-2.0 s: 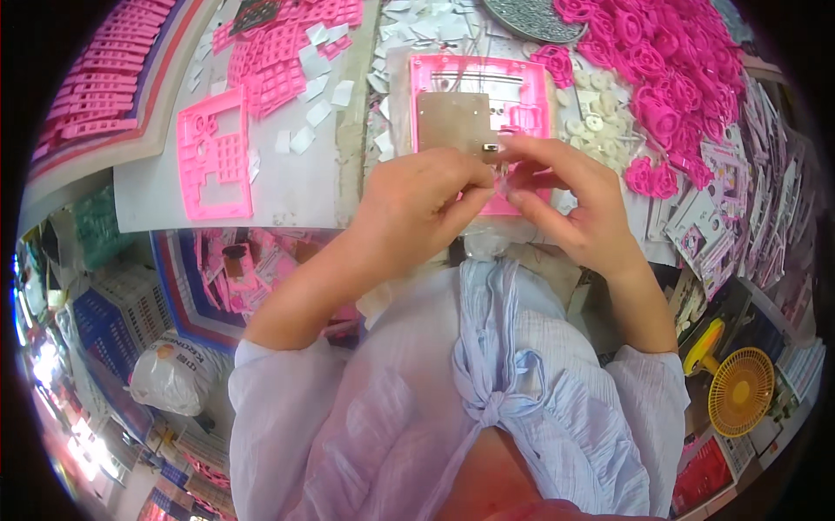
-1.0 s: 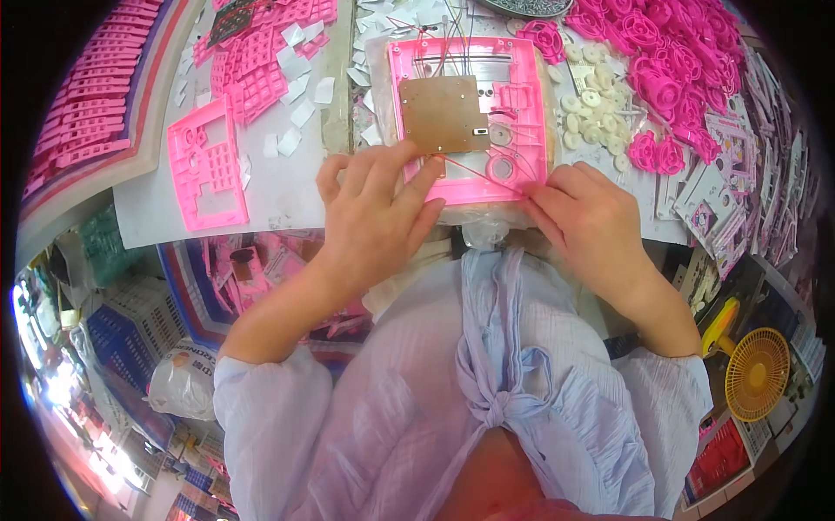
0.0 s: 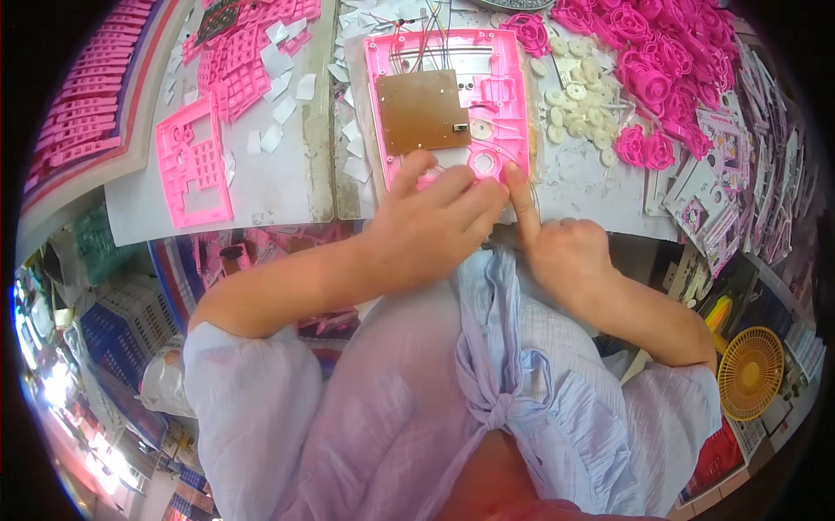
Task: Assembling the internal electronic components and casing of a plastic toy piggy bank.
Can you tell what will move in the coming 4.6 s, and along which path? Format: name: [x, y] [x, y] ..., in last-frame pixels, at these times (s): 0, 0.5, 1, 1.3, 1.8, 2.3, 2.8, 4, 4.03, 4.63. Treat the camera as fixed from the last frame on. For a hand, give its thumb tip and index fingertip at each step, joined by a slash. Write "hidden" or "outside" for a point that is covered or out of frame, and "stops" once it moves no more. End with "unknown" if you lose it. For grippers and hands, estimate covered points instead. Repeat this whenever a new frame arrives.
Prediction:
pink casing with circuit board and wires: [447, 111] [446, 117] [450, 123] stops
left hand: [470, 227]/[497, 195] [478, 230]/[502, 198] [421, 40]/[414, 33] [430, 44]/[429, 35] [437, 52]/[433, 41] [432, 50]/[428, 49] [424, 53]/[420, 41] [442, 63]/[442, 58] [438, 62]/[443, 59] [443, 55]/[424, 46]
right hand: [532, 236]/[513, 172] [441, 65]/[465, 62] [436, 86]/[441, 77] [470, 51]/[452, 26] [460, 29]/[453, 11] [459, 43]/[457, 31] [473, 66]/[474, 60] [496, 106]/[504, 98] [496, 105]/[505, 99] [492, 112]/[500, 102]

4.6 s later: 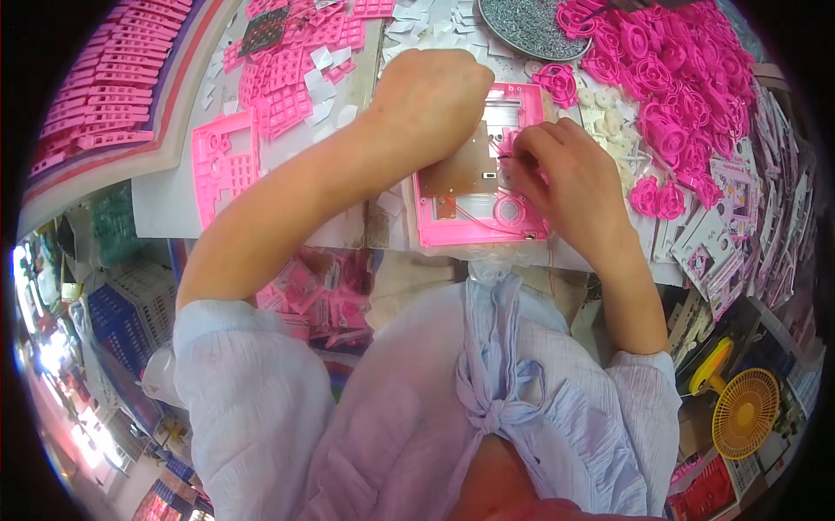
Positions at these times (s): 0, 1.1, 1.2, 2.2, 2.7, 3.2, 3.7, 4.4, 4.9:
pink casing with circuit board and wires: [480, 169] [476, 193] [475, 194] [486, 171] [488, 173] [482, 165] stops
left hand: [479, 101]/[462, 90] [478, 148]/[484, 138] [473, 150]/[478, 140] [484, 120]/[487, 110] [489, 103]/[487, 94] [445, 88]/[435, 80] [460, 128]/[464, 120] [444, 136]/[445, 129] [454, 127]/[452, 120]
right hand: [519, 162]/[528, 153] [508, 170]/[515, 164] [509, 171]/[515, 165] [518, 169]/[505, 149] [512, 160]/[499, 128] [512, 130]/[505, 108] [504, 138]/[484, 107] outside outside

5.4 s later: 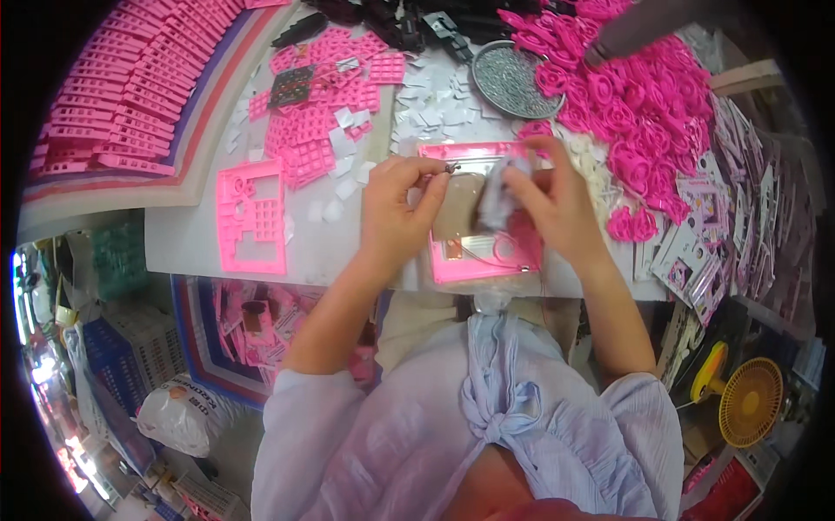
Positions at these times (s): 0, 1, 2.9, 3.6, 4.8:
black and grey plastic mechanism: [502, 193] [473, 206] [480, 196] [485, 197] [475, 208]
left hand: [440, 178]/[440, 172] [449, 195]/[448, 188] [509, 78]/[486, 76] [470, 178]/[466, 170] [466, 162]/[463, 157]
right hand: [512, 174]/[521, 144] [494, 204]/[484, 176] unknown

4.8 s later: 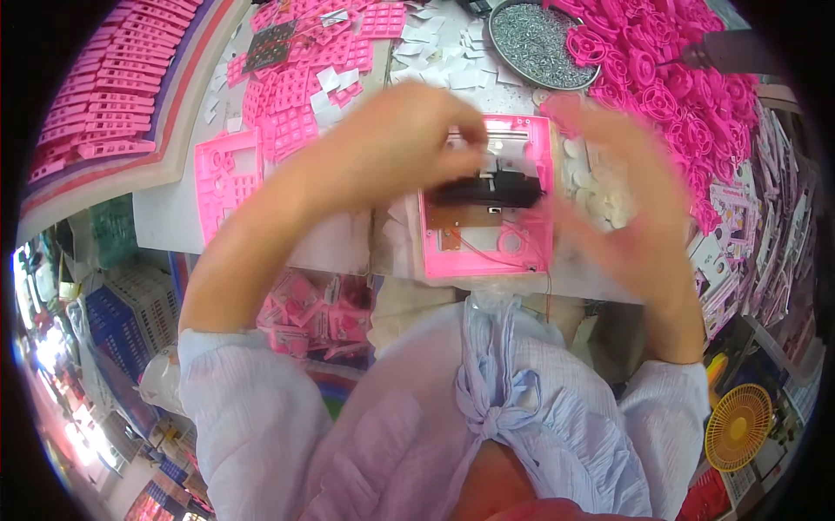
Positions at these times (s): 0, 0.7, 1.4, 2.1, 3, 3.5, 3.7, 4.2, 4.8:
black and grey plastic mechanism: [485, 190] [488, 187] [513, 189] [497, 194] [505, 193] [498, 130] [494, 133] [476, 137] [494, 132]
grey electric screwdriver: [737, 52] [727, 130] [748, 270] [707, 239] hidden hidden hidden hidden hidden
left hand: [479, 137]/[475, 129] [547, 73]/[546, 63] [508, 198]/[508, 171] [477, 217]/[473, 175] [467, 214]/[464, 173] [469, 205]/[457, 138] [469, 203]/[460, 138] [462, 199]/[457, 136] [526, 33]/[514, 32]

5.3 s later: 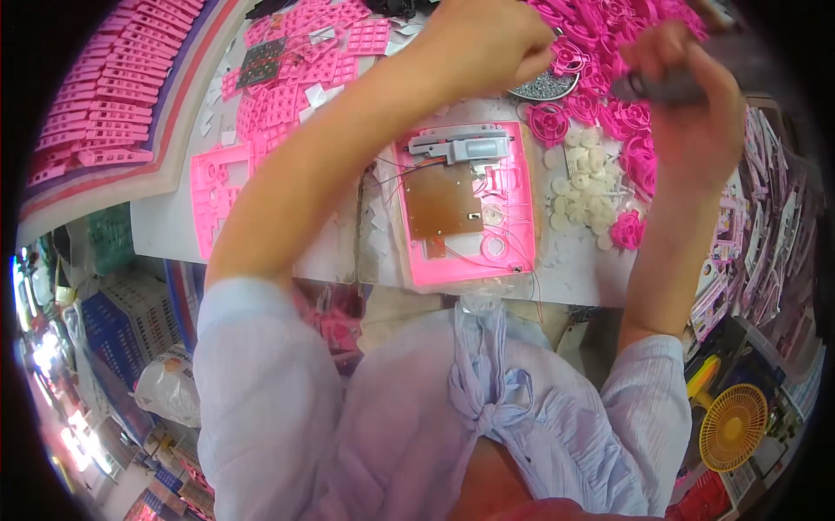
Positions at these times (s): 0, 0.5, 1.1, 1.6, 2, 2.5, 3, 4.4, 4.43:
black and grey plastic mechanism: [461, 146] [461, 146] [481, 144] [474, 143] [477, 144] [481, 145] [484, 146] hidden hidden
grey electric screwdriver: [718, 72] [727, 211] [620, 76] [717, 69] [757, 139] [752, 152] [681, 79] hidden hidden
left hand: [529, 59]/[521, 58] [493, 197]/[494, 186] [472, 163]/[468, 142] [491, 147]/[480, 119] [507, 146]/[503, 137] [496, 157]/[487, 155] [469, 165]/[470, 140] [439, 299]/[433, 262] [473, 290]/[471, 246]
right hand: [703, 46]/[672, 7] [668, 239]/[643, 122] [499, 83]/[513, 72] [591, 60]/[559, 0] [688, 111]/[651, 14] [691, 157]/[655, 51] [554, 76]/[551, 49] [539, 186]/[542, 181] [533, 192]/[537, 187]

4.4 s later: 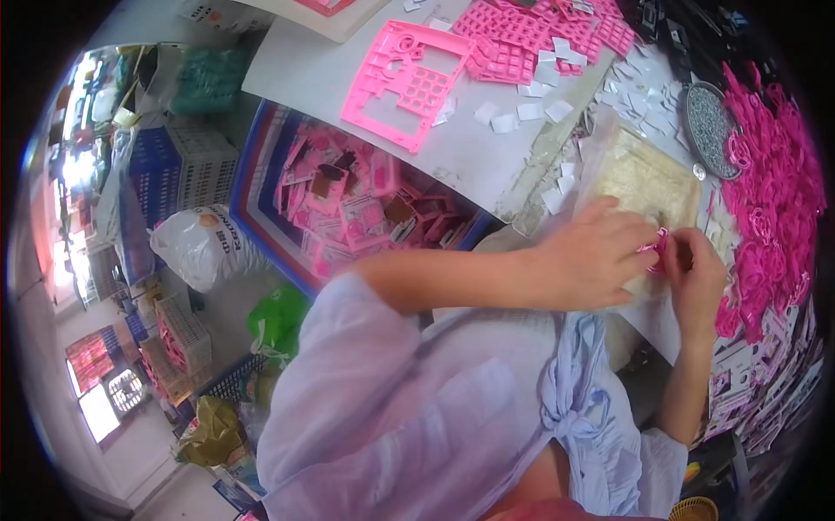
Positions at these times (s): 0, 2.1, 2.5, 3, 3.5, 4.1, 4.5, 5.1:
magenta plastic ring: [658, 250] hidden [637, 224] hidden hidden hidden hidden hidden
empty pink front casing: hidden [693, 149] [636, 136] [682, 235] [709, 183] [714, 211] [706, 208] [671, 193]
printed cartoon faceplate card: hidden hidden [760, 419] [789, 361] [671, 217] [684, 206] [674, 211] [651, 209]
left hand: [608, 288]/[635, 250] [641, 136]/[634, 74] [612, 134]/[605, 53] [655, 184]/[659, 206] [629, 178]/[633, 143] [642, 215]/[646, 114] [641, 228]/[639, 122] [632, 141]/[622, 112]
right hand: [682, 238]/[687, 237] [718, 224]/[727, 171] [748, 421]/[757, 420] [762, 402]/[769, 396] [719, 258]/[715, 213] [716, 288]/[729, 224] [694, 286]/[719, 221] [668, 286]/[687, 210]

